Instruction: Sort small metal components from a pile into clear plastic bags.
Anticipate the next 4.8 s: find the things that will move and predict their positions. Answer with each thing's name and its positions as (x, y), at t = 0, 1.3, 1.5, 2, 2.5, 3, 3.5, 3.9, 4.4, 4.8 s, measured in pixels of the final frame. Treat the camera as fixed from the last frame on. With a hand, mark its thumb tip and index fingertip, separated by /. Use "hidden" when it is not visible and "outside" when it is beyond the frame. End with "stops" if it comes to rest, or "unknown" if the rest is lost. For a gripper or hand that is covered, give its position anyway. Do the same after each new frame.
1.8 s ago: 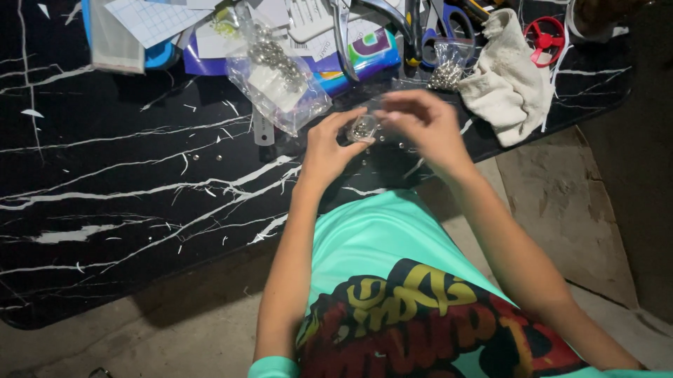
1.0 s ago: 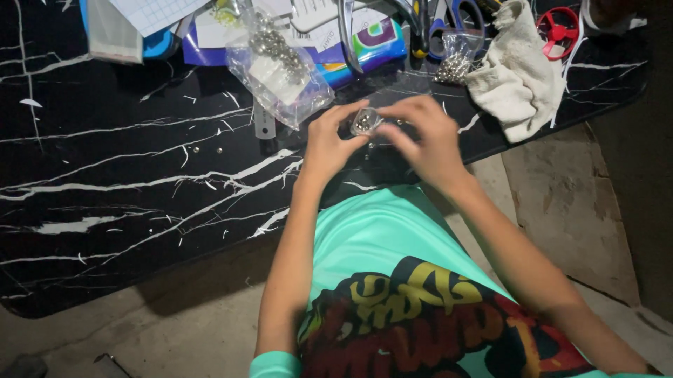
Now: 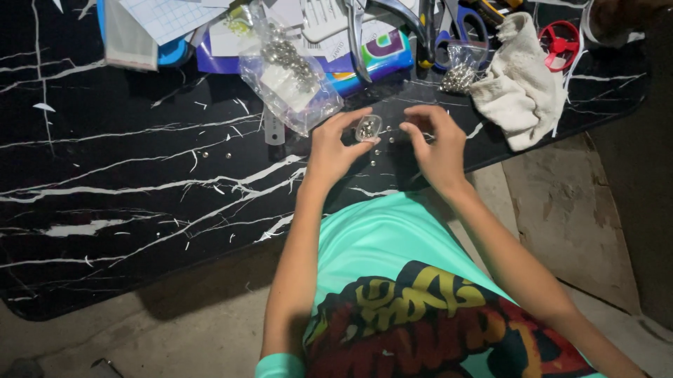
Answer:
right hand: (403, 125)/(409, 112) (394, 126)/(396, 118) (383, 128)/(384, 114) (394, 122)/(398, 114) (391, 128)/(394, 116) (381, 142)/(383, 130) (377, 130)/(379, 120) (374, 171)/(375, 152) (394, 145)/(394, 138) (377, 137)/(380, 119)

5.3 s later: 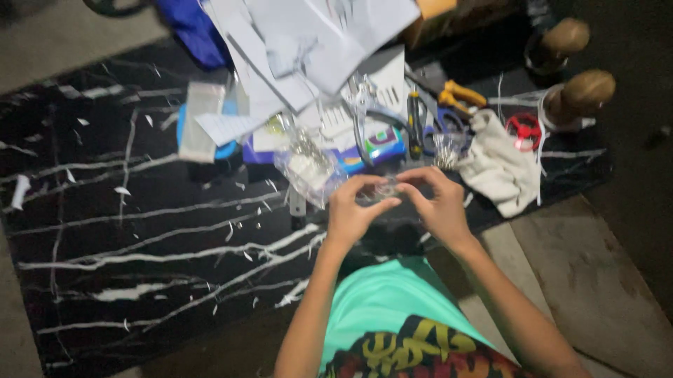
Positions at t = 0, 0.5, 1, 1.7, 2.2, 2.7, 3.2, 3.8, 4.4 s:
small clear bag of metal beads: (383, 190) (395, 140) (386, 143) (372, 124) (415, 138) (415, 166) (413, 160) (411, 165) (402, 165)
small clear bag of metal beads: (449, 151) (449, 151) (449, 151) (449, 151) (449, 151) (460, 156) (447, 161) (442, 169) (432, 166)
left hand: (394, 200)/(381, 183) (385, 135)/(388, 127) (361, 114)/(372, 115) (376, 146)/(371, 130) (412, 145)/(414, 143) (394, 160)/(409, 162) (387, 149)/(410, 154) (395, 155)/(410, 156) (392, 155)/(402, 158)
right hand: (401, 187)/(404, 178) (416, 130)/(413, 124) (407, 108)/(402, 109) (386, 127)/(384, 123) (440, 117)/(434, 120) (446, 166)/(458, 165) (464, 156)/(443, 149) (455, 147)/(433, 154) (445, 145)/(423, 149)

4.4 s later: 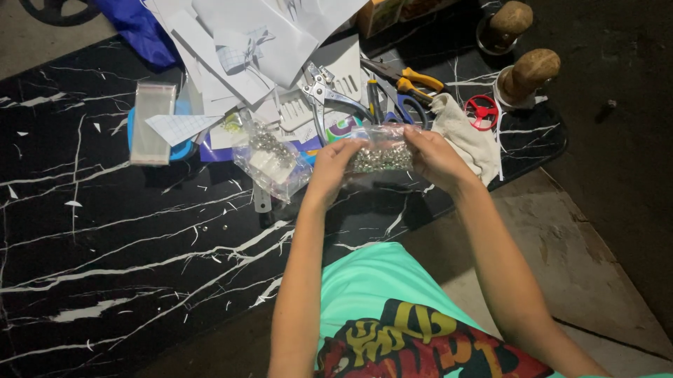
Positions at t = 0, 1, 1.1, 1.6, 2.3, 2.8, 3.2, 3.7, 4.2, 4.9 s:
small clear bag of metal beads: (368, 152) (371, 162) (372, 162) (377, 160) (378, 163) (382, 165) (385, 162) (397, 140) (390, 152) (390, 152)
small clear bag of metal beads: (396, 151) (422, 132) stops
left hand: (357, 143)/(367, 146) (360, 148)/(370, 148) (360, 148)/(371, 146) (372, 156)/(373, 152) (371, 158)/(372, 155) (379, 162)/(376, 158) (378, 170)/(370, 154) (291, 221)/(299, 207) (224, 212)/(219, 200) (243, 204)/(238, 202)
right hand: (408, 128)/(388, 135) (406, 128)/(412, 119) (391, 139)/(389, 135) (385, 148)/(385, 149) (387, 156)/(387, 155) (390, 160)/(387, 158) (401, 158)/(399, 159) (409, 125)/(413, 122) (399, 146)/(407, 134) (400, 171)/(401, 163)

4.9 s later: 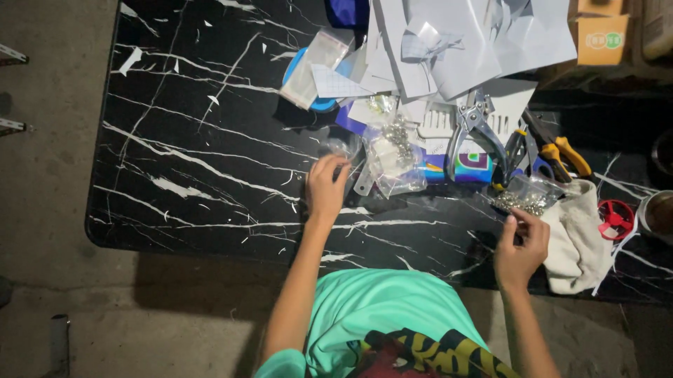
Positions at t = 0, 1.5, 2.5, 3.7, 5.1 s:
large clear plastic bag with white label: (393, 153) (389, 157) (418, 186) (428, 218) (423, 212)
small clear zip bag: (339, 152) (355, 197) (344, 201) (374, 212) (367, 212)
small empty clear zip bag: (328, 147) (315, 184) (324, 179) (323, 189) (323, 189)
left hand: (349, 167)/(345, 163) (343, 188)/(348, 183) (328, 191)/(328, 190) (387, 206)/(387, 196) (387, 211)/(384, 209)
right hand: (511, 217)/(515, 211) (377, 195)/(375, 194) (444, 202)/(432, 196) (457, 225)/(449, 205) (442, 222)/(440, 203)

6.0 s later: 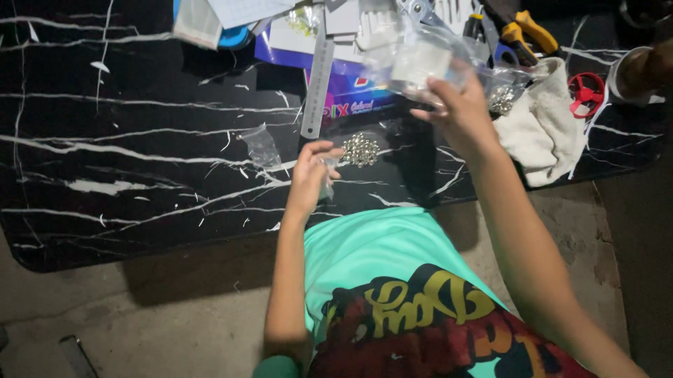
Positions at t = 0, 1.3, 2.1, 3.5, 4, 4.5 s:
large clear plastic bag with white label: (419, 63) (377, 33) stops
small clear zip bag: (327, 178) (358, 199) (370, 196) (438, 170) (401, 137) (397, 152)
left hand: (323, 164)/(327, 144) (363, 187)/(357, 185) (377, 195)/(383, 186) (417, 184)/(431, 154) (380, 143)/(386, 142) (370, 163)/(378, 163)
right hand: (436, 80)/(446, 58) (369, 184)/(363, 174) (385, 186)/(375, 182) (467, 180)/(458, 153) (429, 140)/(415, 126) (427, 158)/(410, 133)

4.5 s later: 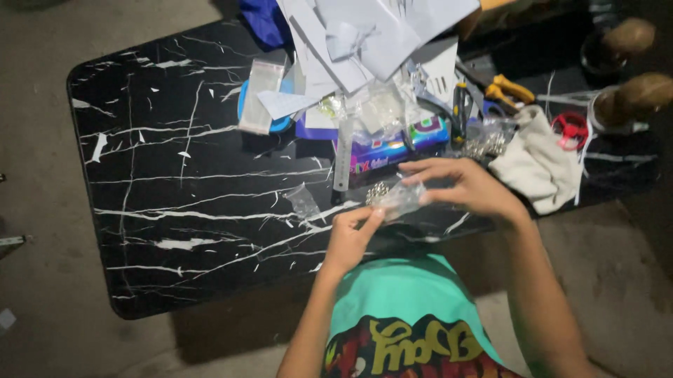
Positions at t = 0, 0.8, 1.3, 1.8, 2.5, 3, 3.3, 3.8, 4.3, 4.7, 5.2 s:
small clear zip bag: (400, 200) (360, 201) (372, 206) (373, 208) (384, 204) (389, 212) (388, 213) (387, 210) (379, 208) (381, 209) (383, 214)
left hand: (380, 211)/(388, 211) (354, 196)/(373, 192) (359, 201)/(377, 195) (361, 202)/(380, 200) (368, 199)/(385, 192) (373, 207)/(387, 195) (374, 207)/(389, 197) (375, 207)/(388, 199) (369, 208)/(380, 196) (373, 207)/(381, 196) (378, 211)/(384, 201)
right hand: (423, 201)/(406, 184) (408, 205)/(405, 189) (402, 199)/(397, 192) (408, 198)/(404, 186) (403, 189)/(400, 173) (398, 198)/(395, 182) (401, 204)/(395, 189) (404, 204)/(398, 186) (407, 203)/(408, 196) (408, 191)/(409, 186) (396, 202)/(391, 189)

